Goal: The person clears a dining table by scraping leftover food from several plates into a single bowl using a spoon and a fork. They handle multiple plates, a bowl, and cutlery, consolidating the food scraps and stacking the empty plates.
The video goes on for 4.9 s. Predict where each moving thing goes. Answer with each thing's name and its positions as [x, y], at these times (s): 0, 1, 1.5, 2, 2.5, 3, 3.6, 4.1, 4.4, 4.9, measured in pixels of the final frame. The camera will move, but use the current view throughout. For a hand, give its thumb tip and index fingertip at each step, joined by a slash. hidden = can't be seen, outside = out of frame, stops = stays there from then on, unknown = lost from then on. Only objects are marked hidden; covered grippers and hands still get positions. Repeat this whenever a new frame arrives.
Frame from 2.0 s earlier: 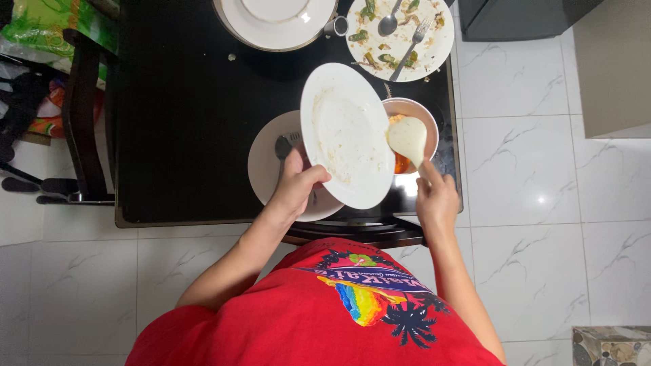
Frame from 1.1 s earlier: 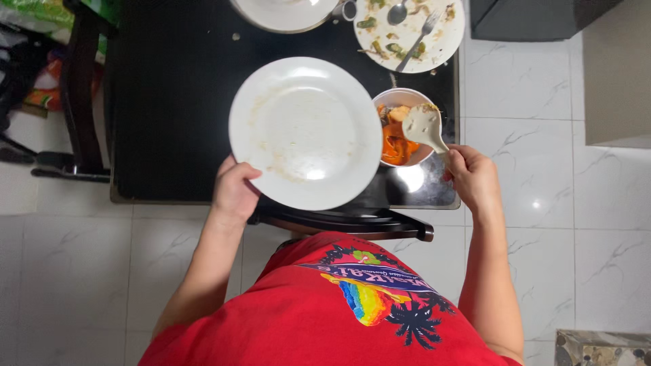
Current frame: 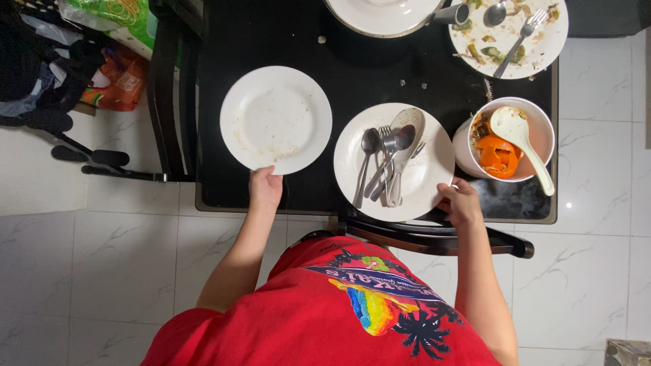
white dinner plate: [276, 120] [256, 114] hidden hidden hidden hidden hidden hidden hidden hidden
white plate holding cutlery: [394, 162] [332, 131] [269, 123] [275, 122] [363, 137] [483, 167] stops
white plastic rice paddle: [520, 140] [520, 140] [520, 140] [520, 140] [520, 140] [525, 127] [571, 154] [575, 155] [585, 157] [583, 158]
metal spoon: [395, 153] [395, 153] [395, 153] [395, 153] [395, 153] [395, 153] [395, 153] [395, 153] [417, 148] [411, 141]
left hand: [271, 167]/[264, 147] [279, 158]/[275, 145] [226, 146]/[219, 138] [227, 136]/[229, 132] [306, 135]/[307, 130] [447, 119]/[443, 104] [472, 153]/[477, 142] [389, 154]/[385, 149] [386, 163]/[382, 160] [378, 160]/[377, 150]
right hand: [441, 185]/[443, 180] [385, 159]/[389, 152] [318, 148]/[331, 146] [321, 150]/[328, 131] [387, 179]/[397, 162] [515, 161]/[541, 145] [569, 177]/[573, 168] [567, 180]/[569, 175] [575, 181]/[583, 170] [575, 181]/[583, 172]

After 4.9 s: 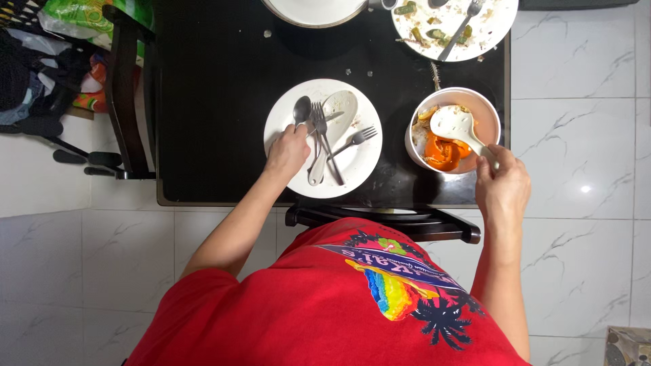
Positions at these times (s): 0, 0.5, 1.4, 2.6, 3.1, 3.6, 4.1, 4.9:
white plastic rice paddle: [459, 129] [455, 136] [482, 133] [493, 120] [499, 130] [494, 135] [502, 134] [490, 115]
metal spoon: [321, 121] [307, 128] [430, 127] [440, 118] [444, 122] [454, 134] [445, 134] [430, 135]
left hand: [302, 144]/[301, 134] [288, 136]/[289, 140] [393, 150]/[405, 140] [393, 153]/[409, 134] [394, 157]/[407, 139] [405, 167]/[421, 148] [400, 149]/[410, 139] [394, 148]/[404, 155]
right hand: [483, 157]/[492, 148] [476, 158]/[487, 146] [482, 164]/[489, 153] [489, 177]/[482, 163] [499, 180]/[486, 169] [494, 182]/[484, 175] [495, 183]/[486, 179] [469, 171]/[473, 163]

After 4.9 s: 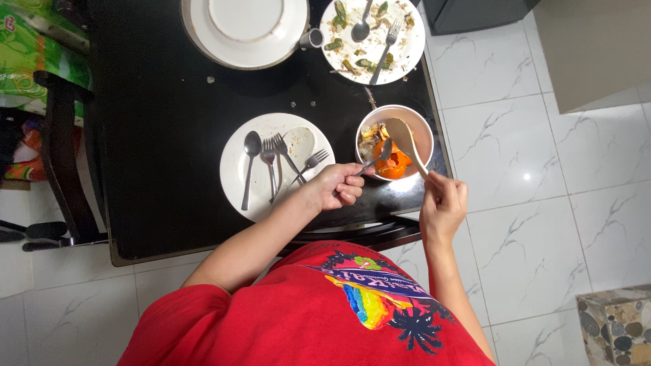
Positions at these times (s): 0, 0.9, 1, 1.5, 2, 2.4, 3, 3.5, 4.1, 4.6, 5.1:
white plastic rice paddle: [407, 144] [351, 158] [313, 166] [279, 164] [258, 151] stops
paper bowl of food scraps: [395, 142] [395, 142] [395, 142] [395, 142] [417, 143] [351, 160] stops
metal spoon: [377, 158] [242, 159] [235, 165] [232, 157] [204, 116] stops
white plate with okra leftovers: [372, 36] [372, 36] [372, 36] [372, 36] [372, 36] [372, 36] [372, 36] [372, 36] [355, 9] [358, 0] [364, 1]
fish bone: [370, 98] [370, 98] [370, 98] [370, 98] [370, 98] [370, 98] [345, 115] [347, 166] [356, 167] stops
left hand: [359, 167]/[369, 173] [265, 179]/[259, 176] [262, 182]/[256, 180] [277, 185]/[269, 170] [363, 113]/[363, 106] [334, 136]/[335, 142] [313, 114]/[319, 111] [350, 109]/[355, 106] [350, 96]/[349, 96] [353, 92]/[354, 92] [357, 93]/[363, 89]
right hand: [429, 182]/[431, 175] [433, 171]/[440, 158] [398, 180]/[405, 169] [332, 215]/[330, 195] [453, 148]/[461, 139] [394, 138]/[397, 137] [371, 138]/[372, 134] [386, 175]/[386, 172] [400, 149]/[390, 143] [408, 100]/[404, 95] [411, 143]/[407, 140]

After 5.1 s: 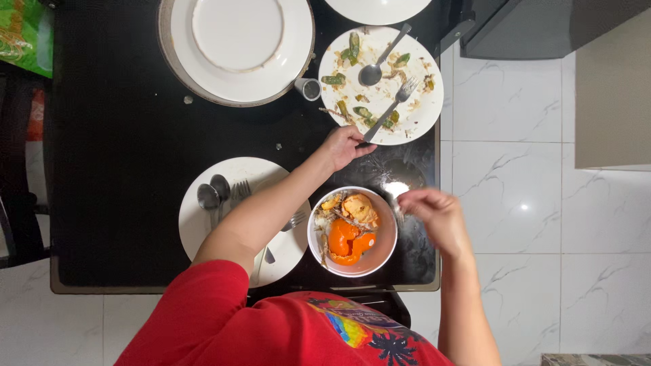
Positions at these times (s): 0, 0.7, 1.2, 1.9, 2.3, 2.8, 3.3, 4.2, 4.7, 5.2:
white plate with okra leftovers: [381, 84] [324, 137] [201, 168] [149, 120] [121, 142] [172, 142] [169, 148] [298, 140] [338, 146] [356, 159]
metal spoon: [380, 60] [380, 60] [300, 128] [309, 154] hidden hidden hidden hidden hidden hidden
metal fork: [392, 108] [392, 108] [392, 108] [392, 108] [392, 108] [289, 147] [334, 154] [417, 181] [438, 180] [419, 182]
left hand: [360, 134]/[365, 131] [317, 161]/[335, 153] [254, 182]/[278, 170] [178, 175]/[197, 162] [216, 184]/[232, 169] [253, 191]/[262, 184] [245, 191]/[261, 176] [267, 190]/[283, 172] [281, 189]/[295, 168] [289, 190]/[301, 168]
right hand: [406, 202]/[402, 198] [435, 134]/[424, 125] [364, 123]/[366, 115] [332, 175]/[337, 163] [327, 172]/[329, 164] [248, 207]/[244, 192] [357, 167]/[356, 171] [452, 191]/[449, 192] [484, 186]/[480, 185] [444, 194]/[443, 187]

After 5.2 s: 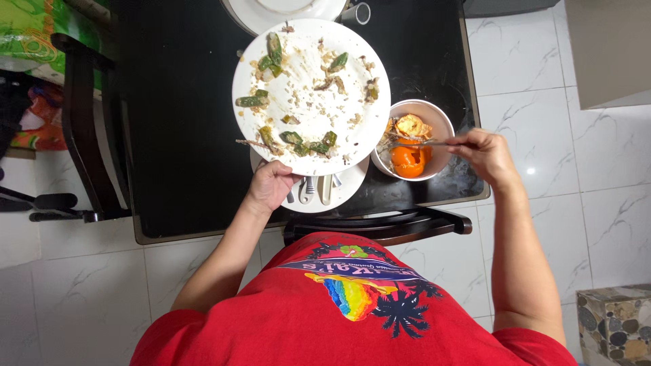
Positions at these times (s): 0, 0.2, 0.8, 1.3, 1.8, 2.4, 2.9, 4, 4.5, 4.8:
metal fork: [426, 143] [435, 146] [415, 144] [444, 145] [432, 150] [419, 146] [408, 149] [414, 145] [425, 154] [417, 159]
right hand: [453, 150]/[450, 143] [479, 156]/[480, 150] [454, 134]/[449, 133] [489, 139]/[485, 125] [459, 189]/[460, 182] [446, 187]/[443, 175] [442, 187]/[438, 169] [443, 174]/[435, 158] [448, 190]/[449, 175] [436, 188]/[437, 180]

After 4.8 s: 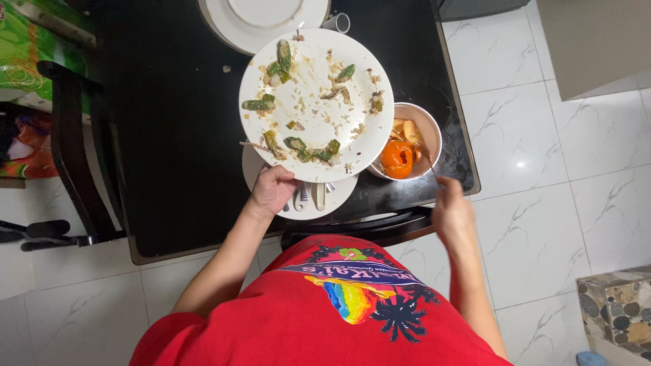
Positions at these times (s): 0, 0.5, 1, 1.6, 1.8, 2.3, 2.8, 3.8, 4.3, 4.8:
white plastic rice paddle: [319, 196] [319, 196] [319, 196] [345, 140] [348, 160] [373, 152] [395, 164] [354, 176] [419, 154] [332, 175]
white plate with okra leftovers: [316, 105] [304, 81] [246, 81] [278, 107] [291, 108] [335, 99] [355, 109] [346, 129] [334, 140] [355, 132]
metal fork: [428, 161] [414, 161] [333, 152] hidden hidden hidden hidden hidden hidden hidden
left hand: [288, 172]/[299, 145] [275, 154]/[291, 129] [235, 160]/[244, 132] [259, 176]/[270, 154] [266, 177]/[277, 152] [311, 162]/[325, 143] [319, 168]/[328, 150] [297, 170]/[313, 148] [282, 171]/[301, 154] [303, 159]/[321, 144]
right hand: [442, 188]/[442, 179] [432, 192]/[427, 180] [323, 179]/[331, 171] [351, 168]/[364, 169] [364, 160]/[367, 164] [411, 194]/[413, 164] [423, 194]/[417, 169] [389, 208]/[381, 185] [437, 195]/[440, 169] [380, 210]/[374, 181]

